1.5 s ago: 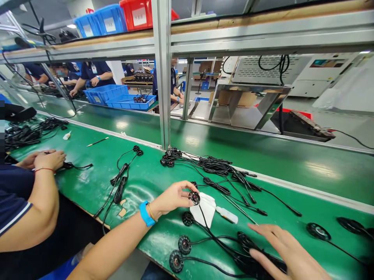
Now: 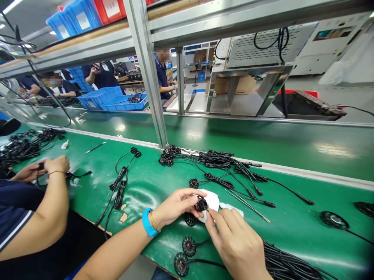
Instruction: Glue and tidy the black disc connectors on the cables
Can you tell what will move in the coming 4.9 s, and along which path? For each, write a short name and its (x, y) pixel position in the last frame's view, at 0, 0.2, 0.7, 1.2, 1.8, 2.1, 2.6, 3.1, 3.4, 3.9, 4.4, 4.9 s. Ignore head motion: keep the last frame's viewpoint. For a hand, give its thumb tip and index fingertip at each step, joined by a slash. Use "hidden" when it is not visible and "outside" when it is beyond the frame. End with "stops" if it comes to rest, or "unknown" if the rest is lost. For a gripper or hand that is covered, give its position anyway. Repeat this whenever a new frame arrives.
left hand: (200, 198)/(207, 196) (201, 201)/(207, 197) (206, 208)/(208, 194) (203, 212)/(208, 197) (201, 213)/(208, 201) (203, 213)/(208, 199) (202, 211)/(210, 206) (200, 200)/(207, 192) (202, 204)/(207, 195) (201, 199)/(206, 192) (203, 200)/(207, 194) (203, 202)/(208, 193)
right hand: (210, 213)/(209, 214) (210, 213)/(210, 218) (209, 211)/(209, 216) (207, 213)/(207, 216) (207, 213)/(207, 216) (207, 214)/(206, 218) (207, 213)/(208, 222) (209, 213)/(209, 218) (209, 212)/(209, 219) (210, 212)/(209, 209) (211, 216)/(207, 212) (212, 216)/(210, 216)

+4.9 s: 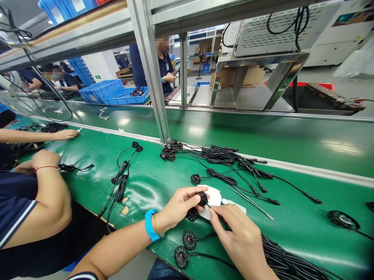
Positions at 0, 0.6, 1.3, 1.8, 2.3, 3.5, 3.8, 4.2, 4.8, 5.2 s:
small glue bottle: (236, 207) (236, 207) (236, 207) (236, 207) (236, 207) (246, 201) (250, 201) (249, 206) (246, 208) (238, 203)
left hand: (205, 198)/(209, 189) (204, 196)/(208, 188) (206, 199)/(210, 188) (208, 201)/(211, 194) (208, 208)/(208, 198) (203, 202)/(200, 193) (203, 200)/(199, 189) (203, 200)/(200, 189) (205, 201)/(200, 190) (204, 202)/(200, 192)
right hand: (214, 212)/(211, 212) (216, 208)/(212, 204) (214, 209)/(212, 210) (213, 210)/(214, 210) (209, 212)/(210, 216) (234, 200)/(235, 197) (241, 202)/(239, 199) (239, 208)/(236, 204) (237, 209)/(237, 205) (232, 204)/(233, 201)

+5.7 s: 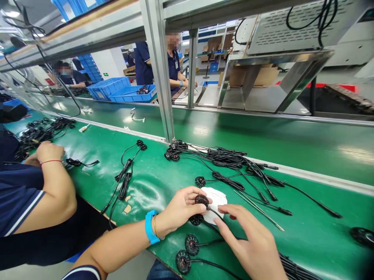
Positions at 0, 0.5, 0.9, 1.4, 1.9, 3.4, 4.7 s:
metal tweezers: (261, 212) (261, 212) (261, 212) (261, 212) (255, 209) (244, 230) (272, 214)
left hand: (212, 208)/(207, 197) (210, 212)/(210, 202) (206, 219)/(211, 206) (214, 218)/(215, 201) (208, 212)/(208, 199) (211, 214)/(212, 200) (212, 212)/(211, 196)
right hand: (223, 217)/(222, 209) (217, 218)/(215, 217) (216, 222)/(215, 222) (215, 218)/(218, 227) (267, 215)/(270, 225) (219, 216)/(219, 217) (219, 220)/(219, 222)

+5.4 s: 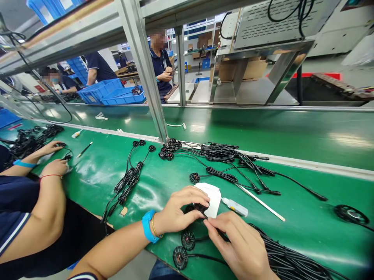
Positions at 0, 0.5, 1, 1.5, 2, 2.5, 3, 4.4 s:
black disc connector with cable: (199, 208) (200, 205) (198, 206) (192, 203) (195, 205) (189, 207) (188, 211) (191, 211)
black disc connector with cable: (169, 156) (169, 156) (169, 156) (169, 156) (169, 156) (169, 156) (169, 156) (197, 190)
left hand: (207, 216)/(211, 208) (205, 214)/(210, 205) (204, 212)/(210, 206) (191, 211)/(202, 204) (200, 215)/(205, 208) (193, 214)/(200, 212) (191, 208)/(194, 193) (200, 199)/(203, 183)
right hand: (211, 223)/(211, 227) (211, 222)/(210, 227) (210, 221)/(210, 223) (214, 221)/(211, 237) (205, 221)/(205, 222) (207, 217)/(208, 215) (225, 176)/(223, 173) (261, 246)/(264, 224)

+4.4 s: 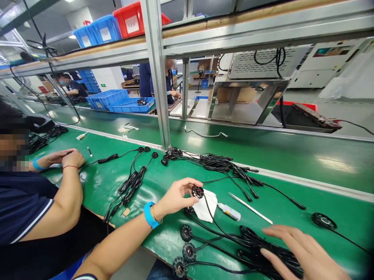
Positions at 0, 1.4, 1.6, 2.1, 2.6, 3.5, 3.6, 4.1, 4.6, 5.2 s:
black disc connector with cable: (198, 192) (200, 198) stops
left hand: (200, 200)/(203, 186) (201, 203)/(205, 191) (202, 205)/(206, 193) (202, 207)/(203, 194) (203, 208)/(203, 196) (205, 203)/(208, 192) (205, 203)/(208, 192) (206, 203)/(207, 195) (204, 206)/(204, 196) (208, 205)/(208, 195)
right hand: (252, 245)/(254, 225) (211, 212)/(208, 207) (212, 209)/(209, 208) (213, 210)/(210, 209) (213, 210)/(210, 209) (208, 208)/(207, 210) stops

